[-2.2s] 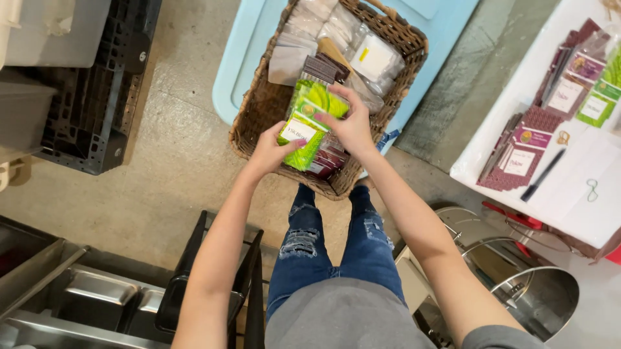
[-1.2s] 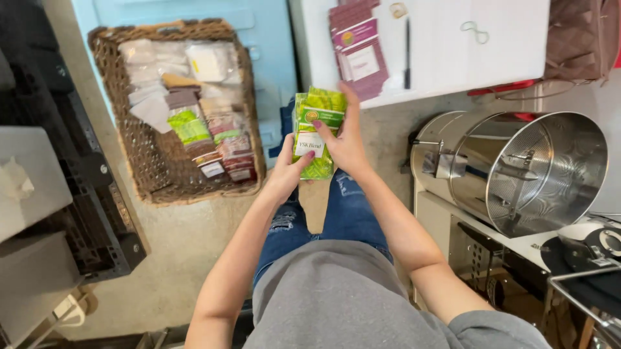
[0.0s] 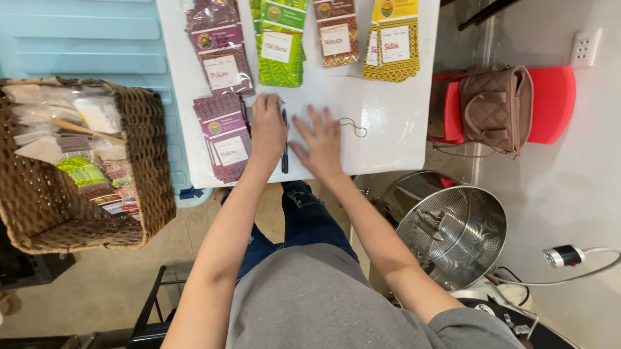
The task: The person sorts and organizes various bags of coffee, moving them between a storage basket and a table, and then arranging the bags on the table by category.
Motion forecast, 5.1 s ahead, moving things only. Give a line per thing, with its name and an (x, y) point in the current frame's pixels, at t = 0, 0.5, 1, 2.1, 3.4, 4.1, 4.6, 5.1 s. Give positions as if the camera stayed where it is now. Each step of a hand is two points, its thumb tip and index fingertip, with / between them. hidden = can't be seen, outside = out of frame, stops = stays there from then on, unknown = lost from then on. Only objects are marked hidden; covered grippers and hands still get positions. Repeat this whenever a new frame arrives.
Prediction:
brown Talidhay coffee bag stack: (102, 197) (102, 197) (102, 197) (102, 197) (100, 198) (86, 205) (76, 210) (34, 221)
second green VSK Blend coffee bag stack: (82, 173) (82, 173) (82, 173) (82, 173) (82, 173) (82, 177) (79, 193) (11, 193)
black pen: (284, 145) (305, 155) (326, 165) (329, 132) stops
tan rubber band: (279, 101) (296, 110) (331, 111) (333, 104) stops
left hand: (275, 112)/(279, 98) (298, 120)/(297, 119) (340, 123)/(338, 122) (289, 189)/(292, 151) (100, 197)/(95, 189) (86, 204)/(72, 190) (88, 210)/(72, 187) (22, 218)/(7, 191)
right hand: (295, 138)/(299, 112) (329, 151)/(332, 128) (336, 152)/(342, 129) (269, 141)/(243, 135) (103, 191)/(91, 180) (85, 193)/(68, 178) (81, 207)/(55, 188) (44, 227)/(38, 183)

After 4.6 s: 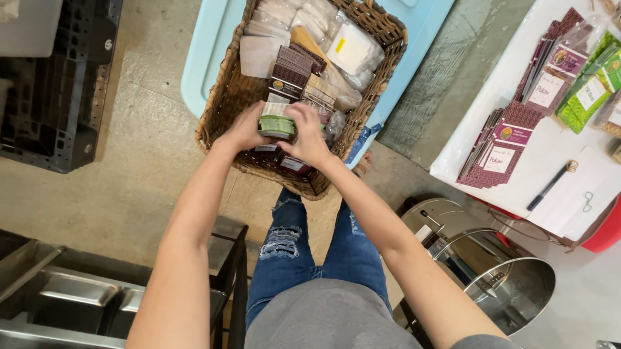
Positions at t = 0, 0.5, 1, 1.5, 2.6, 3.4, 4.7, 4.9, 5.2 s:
brown Talidhay coffee bag stack: (271, 141) (268, 140) (363, 185) (513, 244) outside outside outside outside outside
second green VSK Blend coffee bag stack: (277, 124) (259, 98) (365, 123) (482, 198) outside outside outside outside outside
left hand: (274, 145)/(270, 113) (273, 133)/(261, 95) (353, 193)/(351, 136) (506, 247)/(488, 193) outside outside outside outside outside
right hand: (280, 141)/(286, 112) (279, 153)/(293, 103) (374, 195)/(389, 160) (534, 254)/(537, 242) outside outside outside outside outside

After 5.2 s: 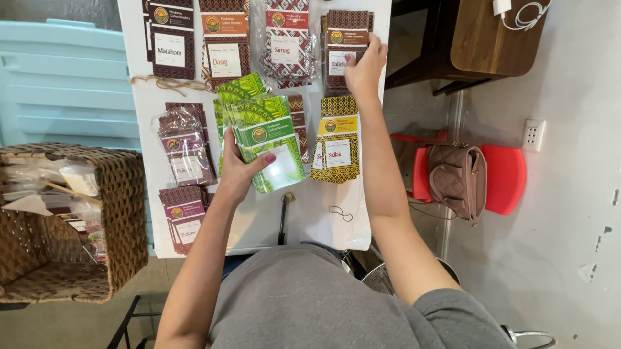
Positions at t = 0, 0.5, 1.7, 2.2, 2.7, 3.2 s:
second green VSK Blend coffee bag stack: (263, 136) (260, 134) (271, 145) (241, 138) (239, 143) (239, 143)
white and yellow patterned Sidlak coffee bags: hidden hidden (199, 183) (178, 185) (205, 183) (345, 144)
left hand: (272, 153)/(246, 121) (267, 153)/(231, 124) (195, 199)/(181, 179) (174, 206)/(160, 182) (201, 207)/(189, 177) (336, 159)/(325, 130)
right hand: (350, 56)/(372, 31) (348, 67)/(357, 53) (280, 153)/(281, 135) (247, 147)/(262, 126) (248, 168)/(254, 152) (353, 151)/(357, 135)

